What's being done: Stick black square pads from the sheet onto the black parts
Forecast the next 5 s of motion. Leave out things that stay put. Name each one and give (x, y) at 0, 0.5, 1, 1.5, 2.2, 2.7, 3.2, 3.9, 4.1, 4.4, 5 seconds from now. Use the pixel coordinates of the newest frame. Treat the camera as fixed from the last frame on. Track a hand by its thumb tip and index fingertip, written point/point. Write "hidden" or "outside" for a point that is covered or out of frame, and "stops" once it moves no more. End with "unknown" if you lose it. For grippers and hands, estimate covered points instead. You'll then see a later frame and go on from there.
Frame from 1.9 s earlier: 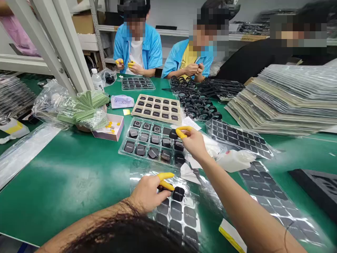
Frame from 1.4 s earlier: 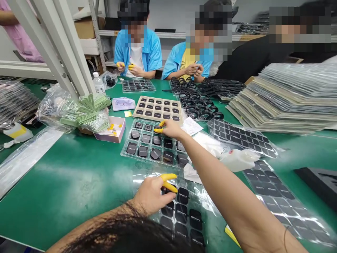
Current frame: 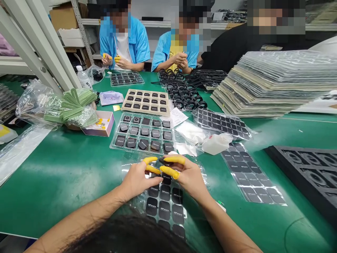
black square part: (164, 163) (159, 173) (158, 173) (159, 173) (157, 171) (157, 170) (156, 169) (151, 161) (154, 166) (158, 172) (158, 173)
clear sheet of black pads: (165, 204) (165, 204) (165, 204) (165, 204) (165, 204) (165, 204) (167, 195) (171, 191) (171, 196) (174, 204) (173, 207)
small white wiping cloth: (175, 159) (175, 159) (175, 159) (183, 157) (166, 174) (166, 165) (171, 158) stops
black square pad with logo: hidden hidden hidden hidden hidden hidden (168, 169) (171, 171) (175, 167) (159, 172) (159, 173)
left hand: (161, 179)/(156, 163) (163, 184)/(158, 161) (161, 183)/(161, 166) (162, 183)/(161, 167) (160, 182)/(159, 166) (161, 180)/(159, 165) (161, 176)/(159, 163) (159, 169)/(153, 154) (159, 176)/(158, 161) (160, 181)/(162, 166) (160, 182)/(163, 166)
right hand: (161, 166)/(164, 162) (154, 169)/(157, 168) (185, 156)/(192, 158) (180, 157)/(180, 160) (159, 168)/(159, 170) (163, 165)/(162, 167) (169, 168)/(167, 157) (178, 169)/(180, 171) (176, 165)/(175, 163) (157, 170)/(163, 168) (157, 172)/(162, 169)

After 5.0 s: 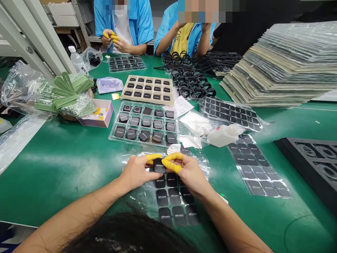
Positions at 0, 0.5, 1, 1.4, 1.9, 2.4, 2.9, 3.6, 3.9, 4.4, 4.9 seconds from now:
black square part: (159, 166) (159, 166) (159, 165) (160, 167) (163, 167) (148, 111) stops
black square part: (137, 110) (137, 110) (137, 110) (137, 110) (137, 110) (137, 110) (136, 109) (157, 165) stops
clear sheet of black pads: (174, 197) (174, 197) (174, 197) (174, 197) (174, 197) (170, 184) (170, 190) (171, 198) stops
small white wiping cloth: (174, 149) (174, 149) (174, 149) (174, 149) (174, 149) (174, 149) (174, 149) (174, 149) (174, 149) (179, 159) (160, 170)
black square pad with logo: (160, 166) (160, 166) (159, 165) (160, 167) (162, 167) (147, 111) hidden hidden hidden hidden hidden
left hand: (160, 175)/(164, 159) (161, 174)/(164, 158) (161, 174)/(163, 160) (162, 176)/(163, 164) (167, 182)/(165, 166) (159, 172)/(167, 162) (162, 175)/(165, 161) (162, 176)/(161, 159) (164, 175)/(160, 158) (165, 178)/(161, 158) (162, 177)/(162, 163)
right hand: (158, 165)/(163, 162) (158, 164)/(164, 162) (160, 160)/(165, 154) (156, 158)/(157, 160) (160, 165)/(161, 157) (142, 108)/(144, 108) (127, 110)/(139, 110) (153, 159)/(158, 164) (185, 153)/(188, 151) (178, 150)/(178, 154) (158, 167)/(155, 169)

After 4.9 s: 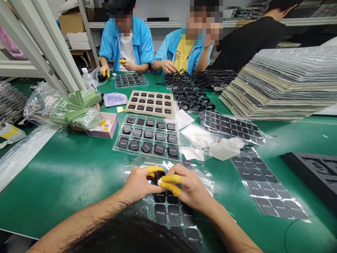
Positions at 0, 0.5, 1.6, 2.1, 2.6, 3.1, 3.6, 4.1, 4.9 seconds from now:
black square part: (160, 178) (160, 177) (165, 188) (167, 191) (168, 194) (160, 179) stops
clear sheet of black pads: (174, 215) (174, 215) (173, 207) (179, 209) (178, 212) (171, 204) (171, 206) stops
small white wiping cloth: (162, 182) (167, 174) hidden hidden hidden hidden hidden hidden hidden
black square pad with logo: hidden hidden (163, 173) (167, 174) (171, 168) (168, 180) (164, 181) (162, 179) (161, 178)
left hand: (165, 190)/(165, 175) (165, 189)/(163, 170) (169, 192)/(170, 185) (170, 198)/(173, 185) (173, 208)/(172, 185) (165, 191)/(166, 172) (165, 191)/(166, 173) (166, 191)/(166, 172) (166, 189)/(163, 171)
right hand: (161, 179)/(158, 181) (162, 172)/(161, 176) (170, 174)/(165, 172) (174, 170)/(170, 172) (179, 162)/(176, 164) (164, 177)/(170, 180) (161, 176)/(168, 177) (160, 175)/(167, 175) (160, 178)/(164, 175)

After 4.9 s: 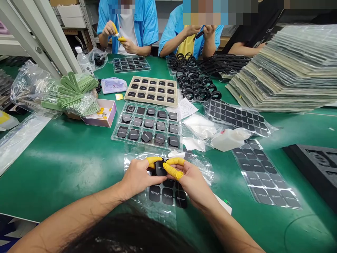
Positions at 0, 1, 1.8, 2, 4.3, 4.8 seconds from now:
black square part: (161, 168) (160, 168) (162, 170) (163, 171) hidden (141, 107)
clear sheet of black pads: (167, 194) (167, 194) (167, 194) (167, 194) (164, 191) (166, 186)
left hand: (165, 178)/(163, 161) (165, 177)/(163, 160) (166, 181)/(166, 165) (166, 183)/(166, 168) (161, 175)/(169, 166) (166, 178)/(171, 165)
right hand: (159, 168)/(164, 165) (158, 168)/(165, 166) (157, 163)/(163, 162) (157, 165)/(162, 157) unknown

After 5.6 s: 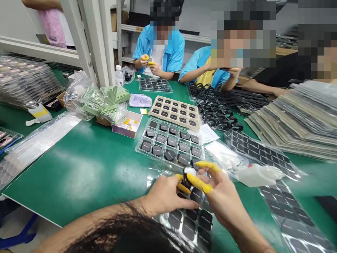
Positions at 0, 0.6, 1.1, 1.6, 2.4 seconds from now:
black square part: (190, 176) (186, 190) (187, 193) (179, 191) (184, 186)
clear sheet of black pads: (190, 221) (193, 225) (195, 220) (188, 224) (193, 213)
small white wiping cloth: (201, 182) (201, 182) (201, 182) (191, 194) (212, 182)
left hand: (202, 214)/(191, 187) (195, 204)/(192, 184) (195, 205)/(195, 188) (189, 204)/(192, 190) (193, 197)/(189, 181)
right hand: (186, 171)/(192, 164) (187, 187)/(186, 191) (214, 180)/(210, 175) (196, 192)/(187, 191) (216, 182)/(210, 173)

